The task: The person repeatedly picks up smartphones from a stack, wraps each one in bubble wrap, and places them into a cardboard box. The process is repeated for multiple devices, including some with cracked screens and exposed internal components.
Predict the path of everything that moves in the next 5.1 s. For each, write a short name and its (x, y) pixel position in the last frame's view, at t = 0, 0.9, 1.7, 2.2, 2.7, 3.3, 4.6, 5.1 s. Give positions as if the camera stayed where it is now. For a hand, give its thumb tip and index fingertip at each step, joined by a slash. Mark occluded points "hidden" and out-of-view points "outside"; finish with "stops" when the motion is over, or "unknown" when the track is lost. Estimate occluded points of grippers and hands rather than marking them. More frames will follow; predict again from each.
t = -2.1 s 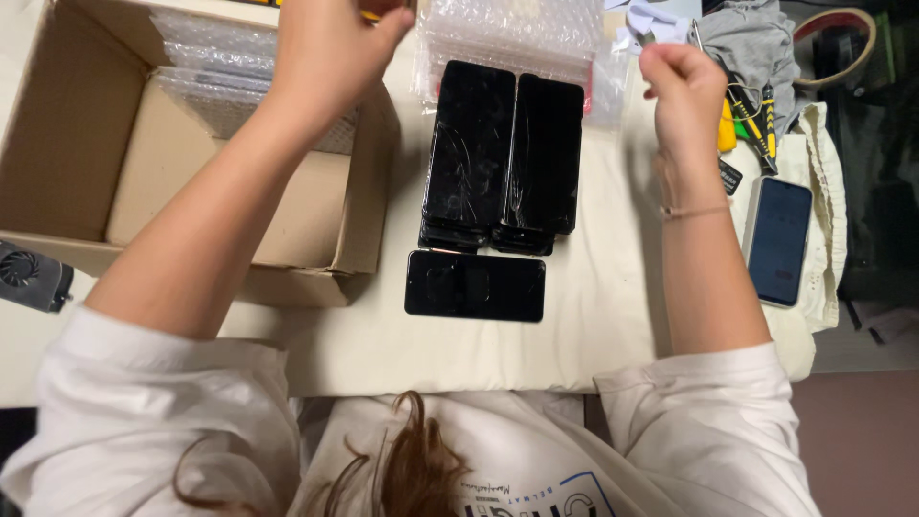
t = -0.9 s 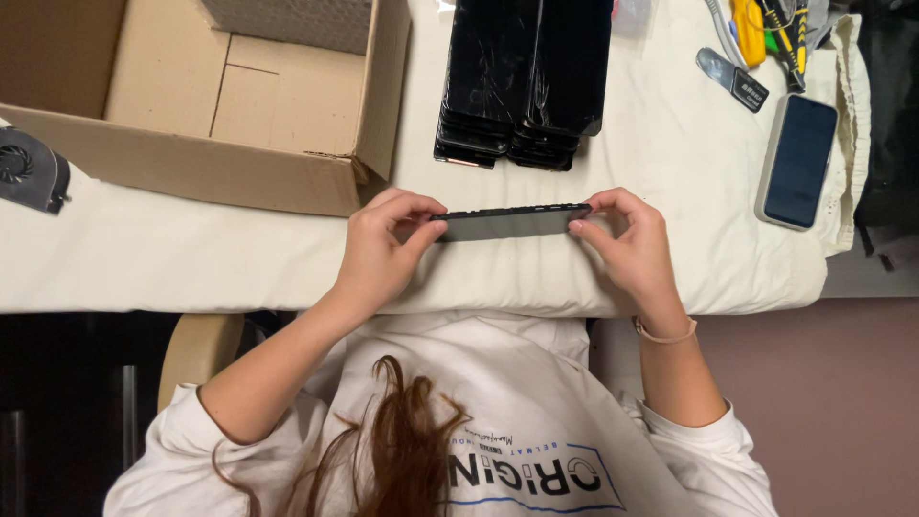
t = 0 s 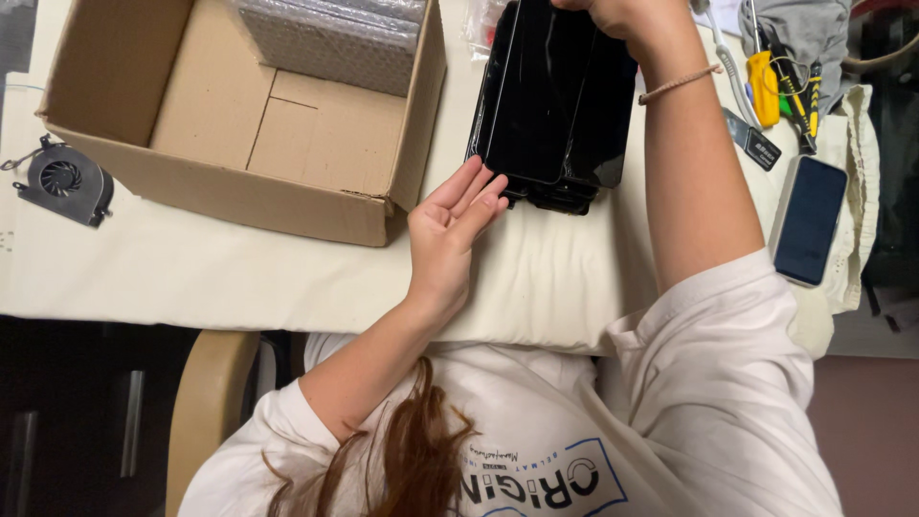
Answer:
bubble wrap sleeve with white label: (333, 49) (333, 49) (358, 51) (350, 45) (449, 67) (488, 175) (535, 221) (504, 216)
phone screen with silver back and orange flex cable: hidden hidden (352, 60) (342, 51) (431, 81) (491, 182) (544, 226) (522, 226)
left hand: (494, 196)/(477, 160) (484, 195)/(460, 151) unknown
right hand: outside/(581, 5) (538, 6)/(562, 7) (389, 33)/(388, 16) (398, 90)/(396, 99) (509, 92)/(520, 62) (547, 236)/(538, 226) (606, 237)/(593, 227) (588, 240)/(575, 233)

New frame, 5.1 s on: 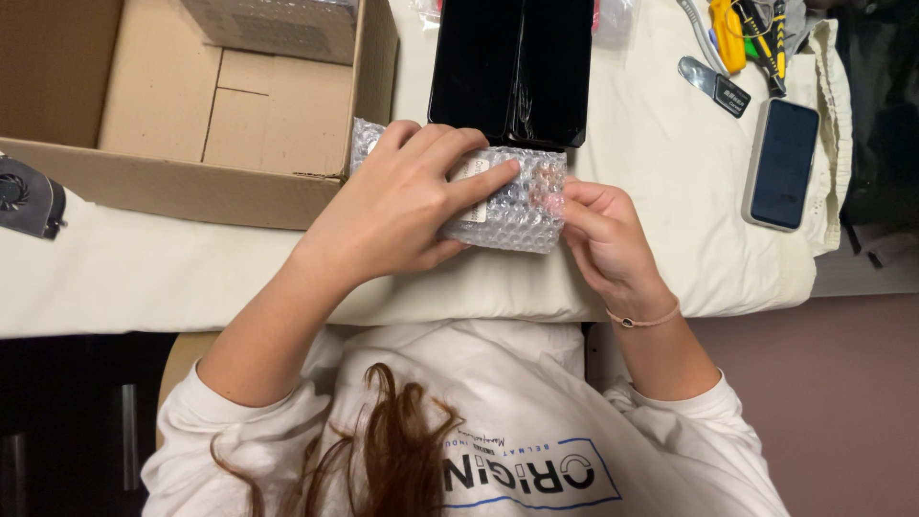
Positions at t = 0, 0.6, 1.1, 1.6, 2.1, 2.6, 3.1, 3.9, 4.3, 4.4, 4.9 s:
bubble wrap sleeve with white label: (462, 187) (439, 186) (421, 185) (408, 180) (397, 186) (372, 177) (355, 182) (328, 176) (309, 163) (292, 159) (310, 165)
phone screen with silver back and orange flex cable: (477, 192) (482, 196) (487, 193) (488, 192) (488, 197) (491, 193) (488, 192) (508, 182) (535, 156) (528, 163) (494, 216)
left hand: (457, 242)/(511, 165) (434, 237)/(489, 162) (414, 244)/(469, 158) (422, 257)/(478, 156) (462, 262)/(511, 175) (440, 249)/(484, 167) (425, 249)/(466, 171) (406, 241)/(441, 157) (399, 222)/(424, 138) (390, 216)/(410, 131) (400, 225)/(427, 141)
right hand: (546, 201)/(533, 195) (553, 198)/(541, 195) (561, 197)/(552, 198) (557, 197)/(547, 196) (554, 202)/(540, 199) (557, 199)/(550, 203) (563, 197)/(555, 199) (582, 186)/(577, 187) (616, 171)/(612, 172) (608, 176)/(602, 176) (555, 215)/(557, 227)

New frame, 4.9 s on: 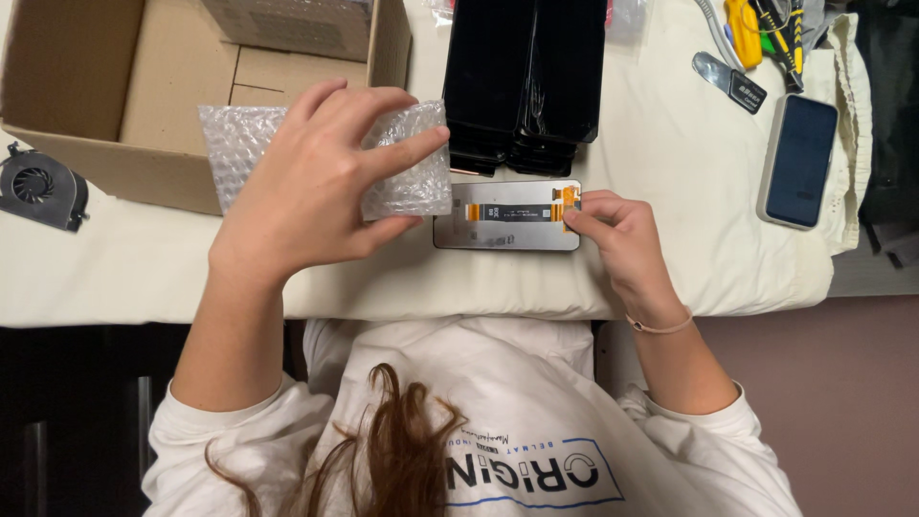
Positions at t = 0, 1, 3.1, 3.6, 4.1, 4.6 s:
bubble wrap sleeve with white label: (326, 161) (461, 212) outside hidden hidden hidden
phone screen with silver back and orange flex cable: (505, 214) hidden (504, 190) (501, 205) (502, 222) (501, 243)
left hand: (414, 220)/(442, 137) (528, 272)/(561, 166) outside (443, 240)/(443, 194) (438, 250)/(448, 197) (436, 269)/(438, 224)
right hand: (567, 213)/(569, 225) (553, 221)/(548, 199) outside (569, 238)/(579, 193) (554, 263)/(562, 199) (559, 274)/(564, 228)

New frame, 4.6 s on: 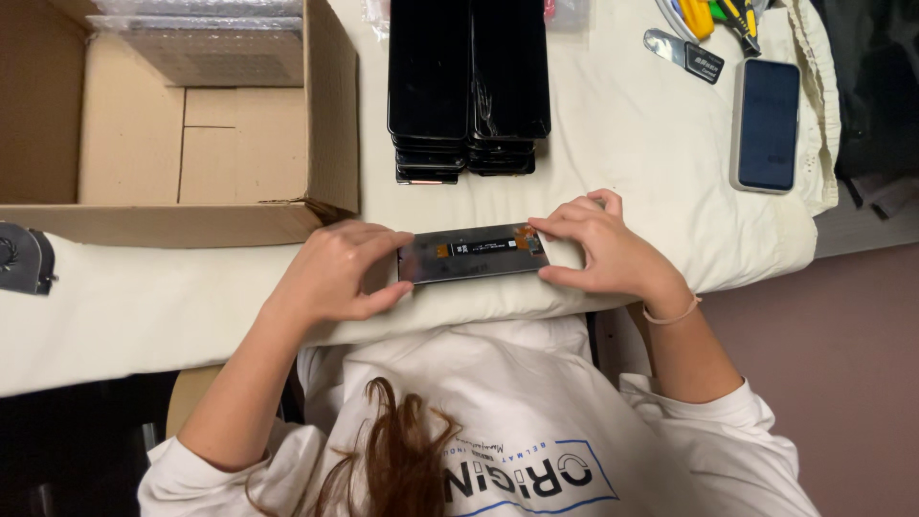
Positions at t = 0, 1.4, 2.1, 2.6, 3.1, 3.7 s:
phone screen with silver back and orange flex cable: (471, 253) (547, 209) (517, 60) (504, 49) stops
left hand: (408, 287)/(406, 241) (490, 264)/(487, 260) (499, 205)/(499, 150) (469, 190)/(484, 138) (464, 187)/(485, 137) (482, 191)/(489, 140)
right hand: (534, 275)/(535, 228) (610, 159)/(635, 142) outside outside outside outside

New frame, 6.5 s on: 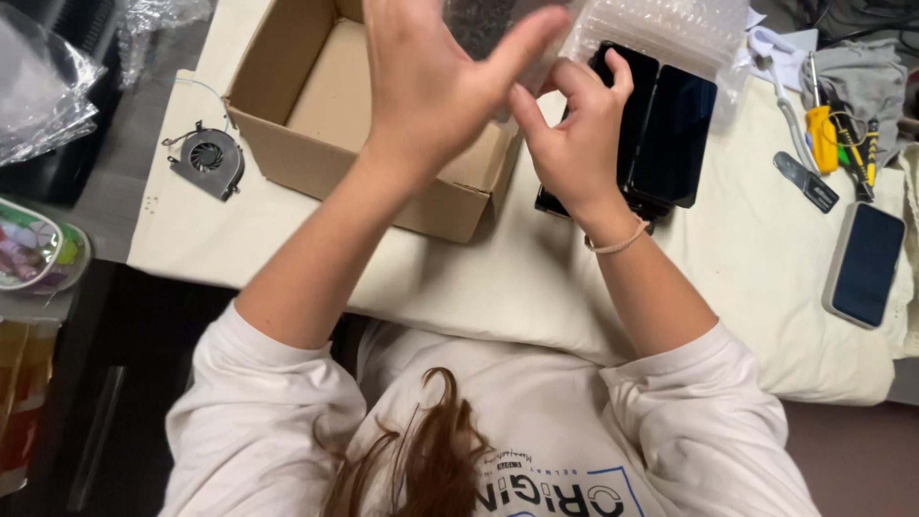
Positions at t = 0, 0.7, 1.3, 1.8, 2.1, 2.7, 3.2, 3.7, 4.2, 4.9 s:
clear bubble wrap sleeve: (510, 36) (653, 194) (616, 232) (635, 246) (632, 247) (614, 254) (594, 245) (591, 242) (596, 236) (596, 231)
rose gold phone back cover: (503, 32) (655, 197) (621, 235) (636, 248) (632, 247) (617, 255) (623, 254) (630, 252) (622, 253) (634, 247)
right hand: (512, 87)/(529, 100) (711, 244)/(726, 230) (668, 262)/(666, 242) (663, 265)/(657, 259) (679, 253)/(678, 265) (668, 264)/(667, 275) (679, 261)/(668, 266) (688, 262)/(672, 263) (682, 270)/(670, 269) (692, 262)/(680, 263)

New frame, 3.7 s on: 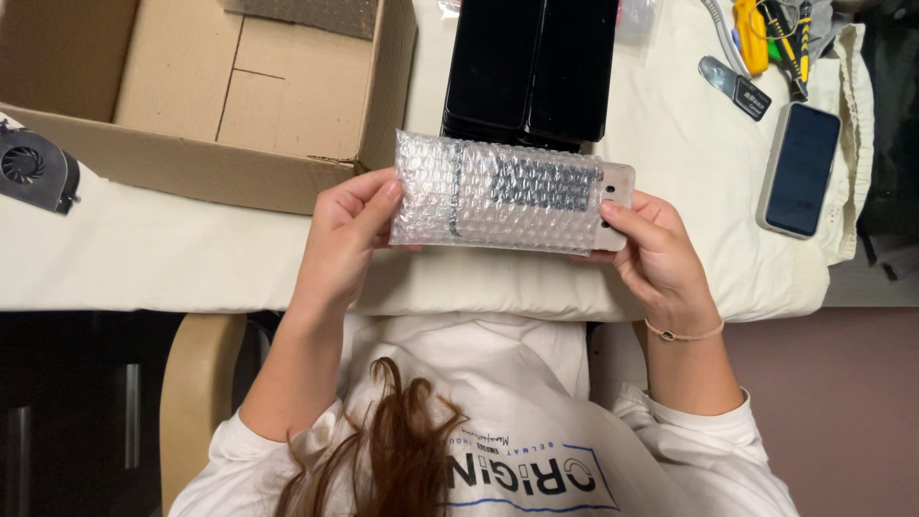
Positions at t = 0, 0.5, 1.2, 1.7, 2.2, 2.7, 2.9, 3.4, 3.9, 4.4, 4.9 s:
clear bubble wrap sleeve: (495, 194) (490, 189) (499, 180) (492, 183) (487, 183) (483, 181) (483, 176) (479, 172) stops
rose gold phone back cover: (543, 198) (540, 198) (547, 192) (552, 194) (563, 198) (581, 196) (591, 194) (605, 189) (616, 188) (628, 187) (643, 186)
left hand: (393, 191)/(406, 174) (426, 205)/(418, 164) (472, 226)/(473, 210) (474, 229)/(479, 229) (469, 228)/(473, 225) (462, 228)/(466, 224) (464, 224)/(468, 220) (460, 220)/(463, 216) (470, 208)/(444, 237) stops
right hand: (603, 201)/(589, 204) (604, 209)/(593, 209) (608, 200)/(598, 203) (613, 204)/(601, 206) (624, 206)/(612, 206) (642, 203)/(634, 205) (650, 202)/(640, 202) (663, 198)/(654, 196) (676, 198)/(663, 192) (686, 197)/(672, 193) (703, 195)/(691, 198)

